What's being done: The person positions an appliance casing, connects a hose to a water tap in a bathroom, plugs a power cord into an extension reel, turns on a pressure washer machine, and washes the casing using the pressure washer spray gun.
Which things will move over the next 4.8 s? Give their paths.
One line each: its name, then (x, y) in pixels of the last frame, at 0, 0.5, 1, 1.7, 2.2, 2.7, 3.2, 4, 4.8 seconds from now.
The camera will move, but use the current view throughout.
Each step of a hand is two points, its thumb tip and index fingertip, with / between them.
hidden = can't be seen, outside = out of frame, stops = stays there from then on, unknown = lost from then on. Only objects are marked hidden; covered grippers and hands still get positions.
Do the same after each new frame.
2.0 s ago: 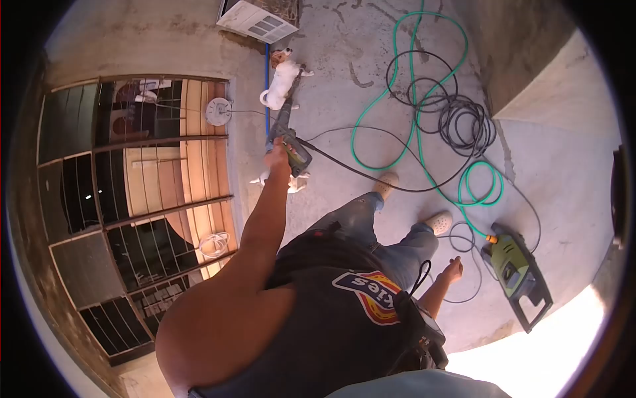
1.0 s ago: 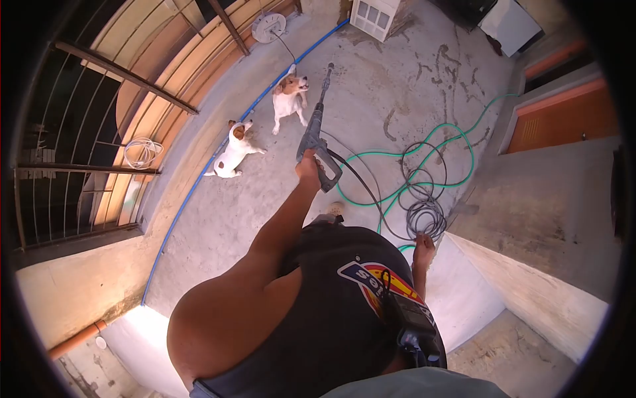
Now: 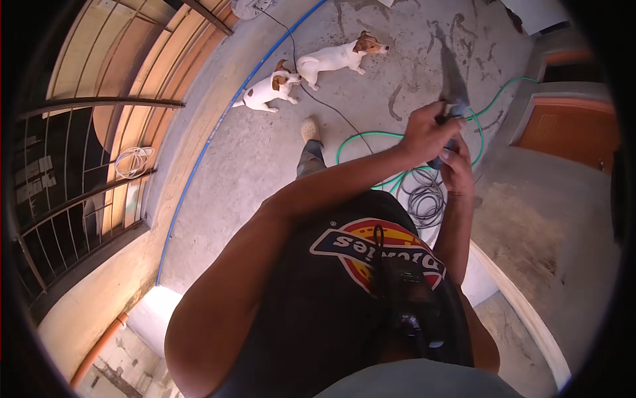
pressure washer spray gun: (453, 99) (481, 17) outside outside outside outside outside stops
black power cord with plug: (258, 9) (258, 9) (258, 9) (258, 9) (258, 9) (258, 9) (258, 9) outside outside
left hand: (459, 124)/(450, 124) (276, 52)/(276, 50) (250, 73)/(249, 81) outside/(278, 4) outside/(292, 2) outside/(275, 9) (249, 4)/(230, 1) outside/(234, 1) outside/(238, 7)
right hand: (443, 152)/(437, 127) (462, 39)/(471, 38) outside outside outside outside outside outside/(263, 3) outside

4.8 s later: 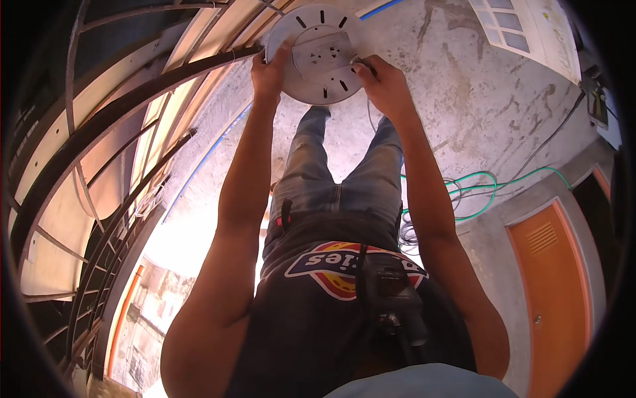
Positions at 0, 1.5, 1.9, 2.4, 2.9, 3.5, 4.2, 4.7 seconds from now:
white round extension reel: (318, 54) (338, 13) outside outside outside outside outside outside
black power cord with plug: (360, 65) (354, 30) outside outside outside outside stops
left hand: (290, 47)/(274, 51) (326, 29)/outside outside outside outside (308, 16)/outside (307, 19)/(275, 5) outside
right hand: (361, 67)/(364, 66) (353, 29)/(357, 33) outside/(367, 3) outside/(369, 0) outside (350, 9)/(364, 1) outside outside

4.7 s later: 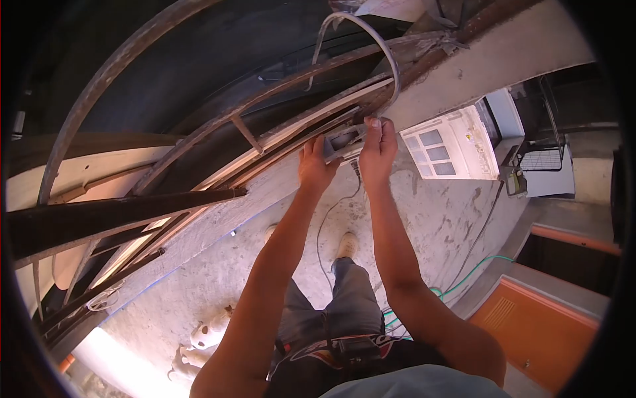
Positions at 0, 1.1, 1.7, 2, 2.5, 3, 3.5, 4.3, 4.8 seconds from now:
white round extension reel: (348, 142) (334, 143) stops
left hand: (338, 160)/(320, 135) (327, 154)/(309, 136) (319, 161)/(301, 145) (297, 203)/(277, 189) (214, 295)/(203, 294) (205, 242)/(194, 239) (237, 275)/(235, 276) (255, 266)/(247, 264) (229, 285)/(231, 285)
right hand: (378, 123)/(371, 124) (377, 161)/(378, 157) (357, 191)/(364, 183) (360, 199)/(366, 194) (380, 263)/(386, 264) (374, 253)/(373, 261) (410, 224)/(411, 231) (414, 228)/(415, 233) (400, 244)/(400, 249)

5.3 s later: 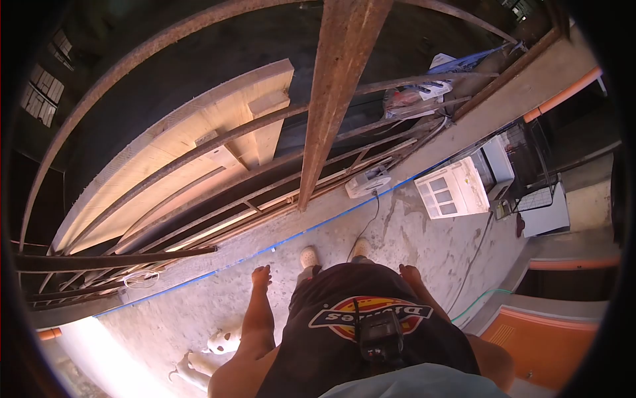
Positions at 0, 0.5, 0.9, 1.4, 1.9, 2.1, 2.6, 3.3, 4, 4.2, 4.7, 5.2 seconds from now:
pressure washer spray gun: (501, 207) (501, 207) (501, 207) (500, 206) (514, 217) (514, 252) (430, 337) (384, 383) (389, 373) (396, 365) (417, 359) (410, 356)
left hand: (269, 266)/(268, 267) (272, 261)/(271, 262) (279, 251)/(276, 253) (366, 238)/(357, 236) (401, 216)/(392, 213) (426, 204)/(423, 204) (449, 285)/(431, 287) (406, 371)/(397, 370) (407, 363)/(398, 366) (412, 355)/(403, 358) (431, 357)/(423, 357) (424, 346)/(414, 350)
right hand: (400, 272)/(403, 270) (401, 256)/(402, 263) (439, 247)/(440, 252) (502, 202)/(504, 206) (512, 223)/(512, 225) (510, 264)/(510, 263) (411, 354)/(411, 354) outside outside outside outside outside

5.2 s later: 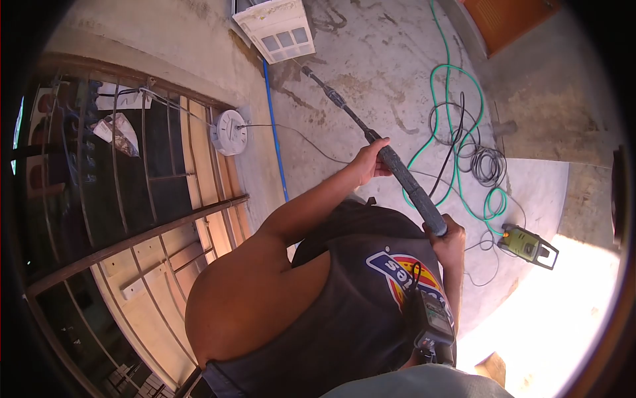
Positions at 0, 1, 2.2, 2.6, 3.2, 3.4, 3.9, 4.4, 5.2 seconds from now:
pressure washer spray gun: (393, 164) (393, 158) (437, 129) (439, 126) (424, 133) (423, 133) (433, 134) (435, 134) (418, 127)
left hand: (388, 140)/(391, 153) (390, 136)/(393, 150) (443, 109)/(441, 123) (446, 110)/(442, 124) (429, 112)/(427, 124) (429, 112)/(426, 125) (439, 114)/(434, 127) unknown
right hand: (430, 227)/(437, 227) (426, 230)/(433, 228) (436, 207)/(441, 204) (437, 206)/(442, 203) (430, 209)/(435, 205) (429, 208)/(435, 205) (431, 210)/(436, 208) (429, 213)/(435, 209) (426, 207)/(431, 206)

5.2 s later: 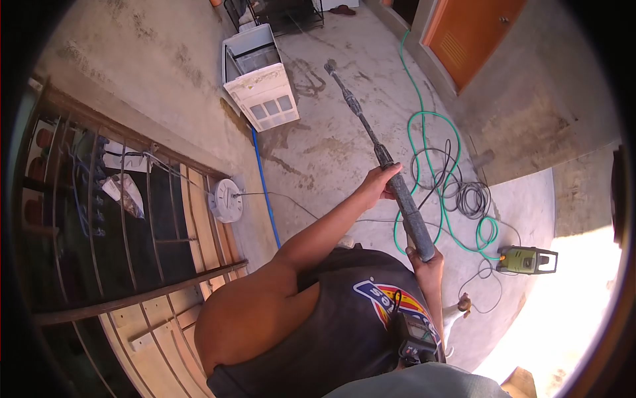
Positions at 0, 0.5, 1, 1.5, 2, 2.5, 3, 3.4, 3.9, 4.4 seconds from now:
pressure washer spray gun: (396, 183) (405, 189) (415, 185) (420, 180) (408, 181) (377, 195) (364, 193) (408, 213) (430, 239) (414, 255)
left hand: (398, 165)/(398, 176) (409, 172)/(408, 182) (421, 171)/(419, 181) (427, 165)/(424, 174) (414, 165)/(412, 176) (378, 178)/(380, 189) (364, 179)/(368, 191) (416, 243)/(413, 245) (445, 226)/(438, 223) (421, 245)/(415, 251)
right hand: (412, 250)/(416, 249) (416, 252)/(420, 249) (422, 251)/(425, 249) (424, 250)/(428, 245) (418, 250)/(422, 247) (403, 254)/(409, 252) (392, 248)/(400, 248) (410, 242)/(420, 239) (461, 295)/(468, 286) (490, 319)/(488, 319)

